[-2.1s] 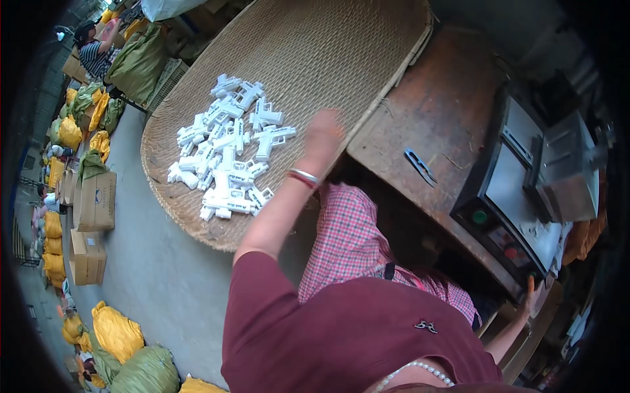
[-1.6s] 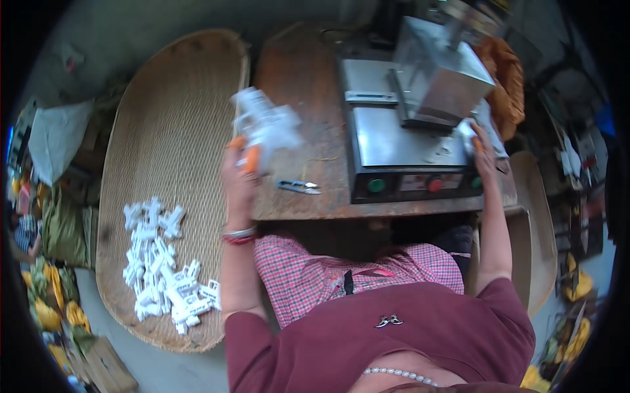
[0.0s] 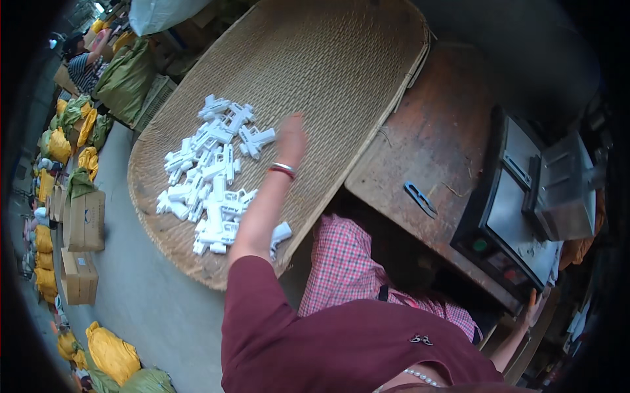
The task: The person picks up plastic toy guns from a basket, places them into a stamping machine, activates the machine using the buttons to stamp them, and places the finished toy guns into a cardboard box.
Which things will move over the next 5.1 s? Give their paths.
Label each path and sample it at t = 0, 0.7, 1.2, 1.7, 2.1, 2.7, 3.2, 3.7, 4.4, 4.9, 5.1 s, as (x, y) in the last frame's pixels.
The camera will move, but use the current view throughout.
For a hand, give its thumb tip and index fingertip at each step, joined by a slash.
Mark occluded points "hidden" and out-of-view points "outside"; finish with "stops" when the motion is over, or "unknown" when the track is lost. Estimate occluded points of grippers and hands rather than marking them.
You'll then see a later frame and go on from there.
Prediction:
white plastic toy gun: (537, 206) (535, 206) (561, 336) hidden hidden hidden hidden hidden hidden hidden hidden
white plastic toy gun: (256, 140) (520, 203) (549, 221) (537, 215) (539, 214) (542, 212) (540, 368) hidden hidden hidden hidden
white plastic toy gun: hidden hidden hidden (249, 211) (249, 194) (537, 219) (553, 222) (549, 215) (535, 203) hidden hidden
white plastic toy gun: hidden hidden hidden hidden hidden (244, 166) (244, 166) (244, 166) (244, 166) (244, 166) (250, 154)
left hand: (308, 134)/(309, 116) (480, 211)/(495, 196) (531, 202)/(533, 194) (472, 237)/(496, 217) (250, 196)/(251, 187) (511, 204)/(513, 161) (525, 202)/(535, 191) (530, 214)/(536, 197) (487, 241)/(508, 212) (406, 168)/(408, 144) (254, 157)/(236, 153)
right hand: (533, 291)/(537, 282) (540, 222)/(546, 212) (552, 330)/(562, 324) (524, 281)/(533, 273) (534, 286)/(537, 278) (539, 212)/(544, 204) (539, 355)/(546, 349) (529, 276)/(540, 267) (519, 278)/(535, 267) (529, 282)/(537, 276) (535, 289)/(536, 280)

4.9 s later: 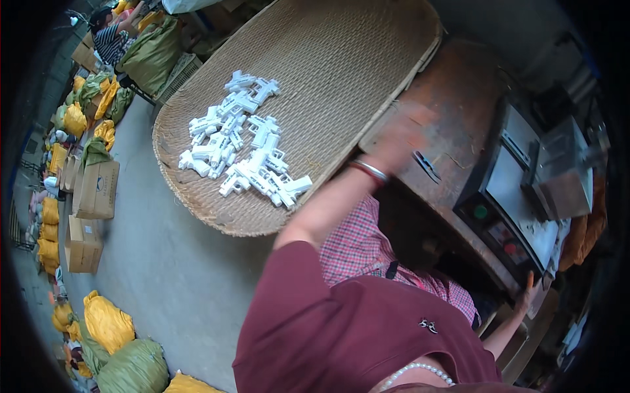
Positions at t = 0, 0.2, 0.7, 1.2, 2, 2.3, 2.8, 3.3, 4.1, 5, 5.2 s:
white plastic toy gun: (264, 131) (271, 124) (485, 132) (534, 175) (537, 190) (549, 215) (565, 261) (573, 311) hidden hidden hidden
white plastic toy gun: (266, 160) (266, 160) (266, 160) (266, 160) (266, 160) (289, 136) (505, 151) (537, 187) (540, 190) stops
white plastic toy gun: hidden hidden (285, 164) (285, 164) (285, 164) (285, 164) (285, 164) (285, 164) (285, 164) (510, 168) (523, 191)
left hand: (414, 139)/(416, 118) (274, 128)/(257, 123) (453, 147)/(458, 122) (510, 184)/(519, 169) (478, 199)/(492, 175) (309, 138)/(312, 122) (481, 126)/(467, 123) (512, 172)/(510, 157) (485, 211)/(500, 186) (482, 142)/(475, 144) (492, 188)/(501, 168)
right hand: (531, 274)/(540, 270) (537, 281)/(538, 273) (550, 220)/(553, 211) (554, 195)/(560, 194) (525, 270)/(537, 266) (531, 279)/(539, 272) (547, 220)/(551, 209) (554, 322)/(565, 317) (521, 270)/(536, 268) (543, 208)/(547, 198) (547, 195)/(553, 190)

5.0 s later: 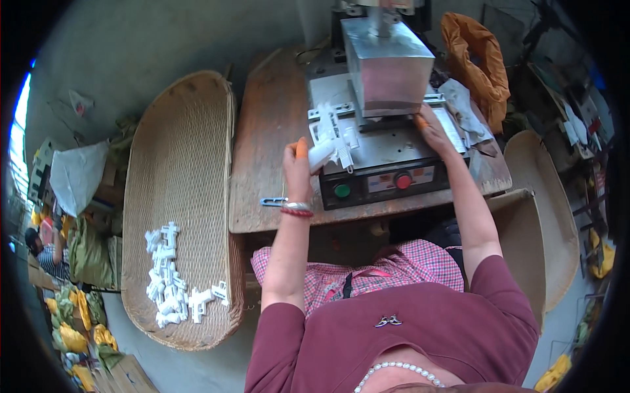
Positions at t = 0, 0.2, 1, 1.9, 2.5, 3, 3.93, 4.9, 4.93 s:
white plastic toy gun: (332, 138) (355, 141) (379, 110) (438, 121) (488, 136) hidden hidden hidden hidden
white plastic toy gun: (220, 292) (220, 292) (220, 292) (206, 238) (375, 114) (378, 113) hidden hidden hidden
white plastic toy gun: (200, 302) (200, 302) (200, 302) (200, 302) (200, 302) (200, 302) (284, 146) (385, 111) (387, 109)
left hand: (301, 143)/(303, 148) (340, 164)/(330, 144) (354, 190)/(348, 155) (207, 239)/(197, 234) (364, 129)/(365, 114) (361, 181)/(351, 144) (272, 143)/(259, 149) (364, 131)/(362, 113) (371, 123)/(369, 107)
right hand: (414, 116)/(409, 105) (406, 104)/(408, 94) (461, 172)/(470, 151) (438, 127)/(435, 112) (496, 145)/(501, 132) (459, 173)/(469, 152) (438, 123)/(433, 111) (462, 173)/(470, 159) (457, 172)/(465, 157)

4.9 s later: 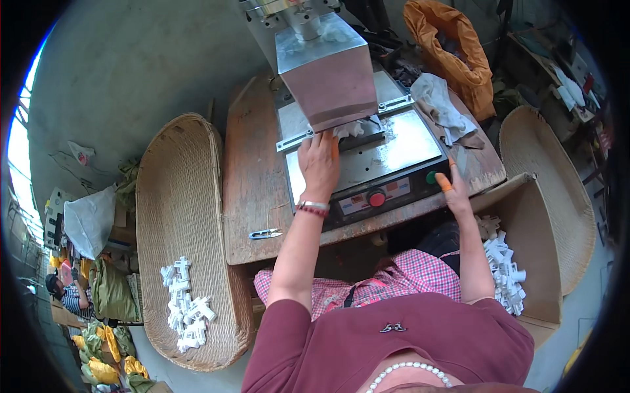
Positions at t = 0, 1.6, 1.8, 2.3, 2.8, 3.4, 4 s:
white plastic toy gun: (345, 129) hidden hidden hidden hidden (362, 117) (456, 141)
white plastic toy gun: hidden hidden hidden hidden hidden (234, 194) (339, 133)
white plastic toy gun: hidden hidden (189, 275) (194, 275) (205, 251) stops
white plastic toy gun: (182, 267) (184, 262) (215, 228) stops
white plastic toy gun: (168, 274) (170, 270) (188, 277) (223, 261) stops
left hand: (336, 144)/(332, 128) (186, 280)/(175, 276) (211, 290)/(208, 284) (185, 293)/(180, 298) (210, 285)/(208, 281) (226, 206)/(215, 196) (331, 150)/(325, 132)

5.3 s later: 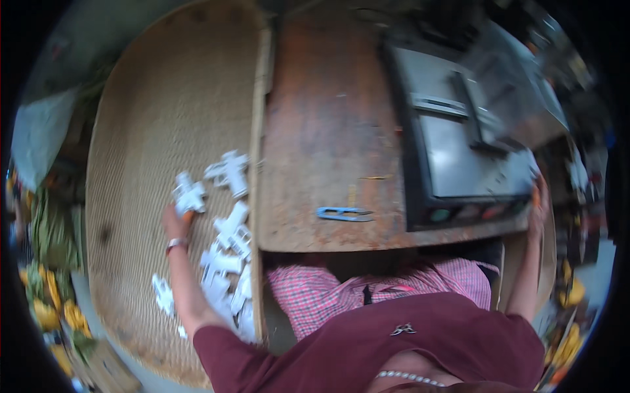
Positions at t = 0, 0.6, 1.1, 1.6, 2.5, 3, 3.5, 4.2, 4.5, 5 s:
white plastic toy gun: hidden (458, 118) (563, 219) hidden hidden hidden hidden hidden hidden hidden
white plastic toy gun: (188, 194) (453, 134) (488, 125) (484, 129) (554, 216) (573, 259) hidden hidden hidden hidden
white plastic toy gun: (229, 172) (229, 172) (229, 172) (229, 172) (453, 157) (499, 132) (490, 137) (496, 135) (498, 134) (562, 296)
white plastic toy gun: (232, 226) (232, 226) (232, 226) (232, 226) (232, 226) (232, 226) (232, 226) (236, 132) (459, 154) (496, 128)
left hand: (184, 212)/(175, 204) (429, 163)/(434, 137) (469, 122)/(463, 111) (431, 206)/(438, 168) (420, 202)/(433, 174) (471, 129)/(475, 112) (424, 197)/(430, 164) (228, 158)/(211, 158) (433, 172)/(425, 155) (470, 124)/(471, 106)
right hand: (533, 185)/(536, 172) (486, 123)/(487, 115) (563, 222)/(572, 211) (503, 192)/(512, 174) (495, 137)/(495, 121) (560, 225)/(567, 214) (504, 189)/(511, 172) (509, 157)/(507, 142) (490, 120)/(495, 112) (545, 226)/(553, 213)

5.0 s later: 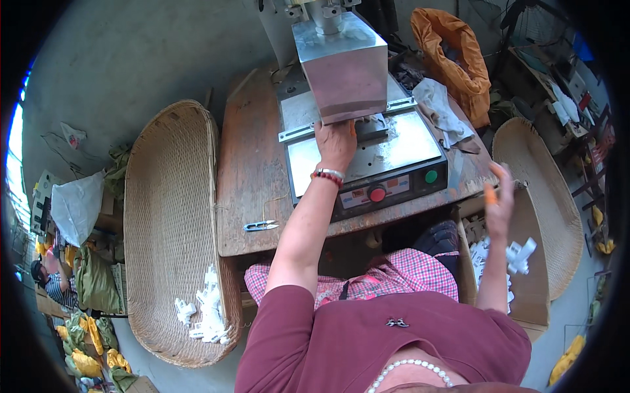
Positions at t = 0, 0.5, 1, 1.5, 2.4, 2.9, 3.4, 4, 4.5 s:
blue thread snips: (260, 226) (260, 226) (260, 226) (260, 226) (260, 226) (260, 226) (274, 160) (281, 154) (281, 154)
white plastic toy gun: (366, 120) (359, 123) (351, 126) (344, 129) hidden hidden hidden hidden hidden
white plastic toy gun: (211, 278) (211, 278) (199, 256) (302, 166) (345, 128) hidden hidden (370, 106) (488, 136)
white plastic toy gun: hidden hidden hidden (208, 281) (208, 281) (208, 281) (208, 281) (208, 281) (224, 279)
left hand: (351, 128)/(348, 114) (289, 207)/(279, 186) (200, 253)/(191, 243) (300, 182)/(288, 169) (332, 205)/(320, 174) (256, 244)/(248, 230) (281, 171)/(266, 163) (213, 286)/(209, 276) (214, 276)/(212, 263)
right hand: (486, 184)/(491, 165) (451, 165)/(457, 145) (433, 146)/(433, 126) (383, 117)/(381, 101) (439, 180)/(448, 159) (414, 178)/(414, 160) (417, 187)/(415, 170) (400, 108)/(396, 96) (515, 138)/(519, 128)

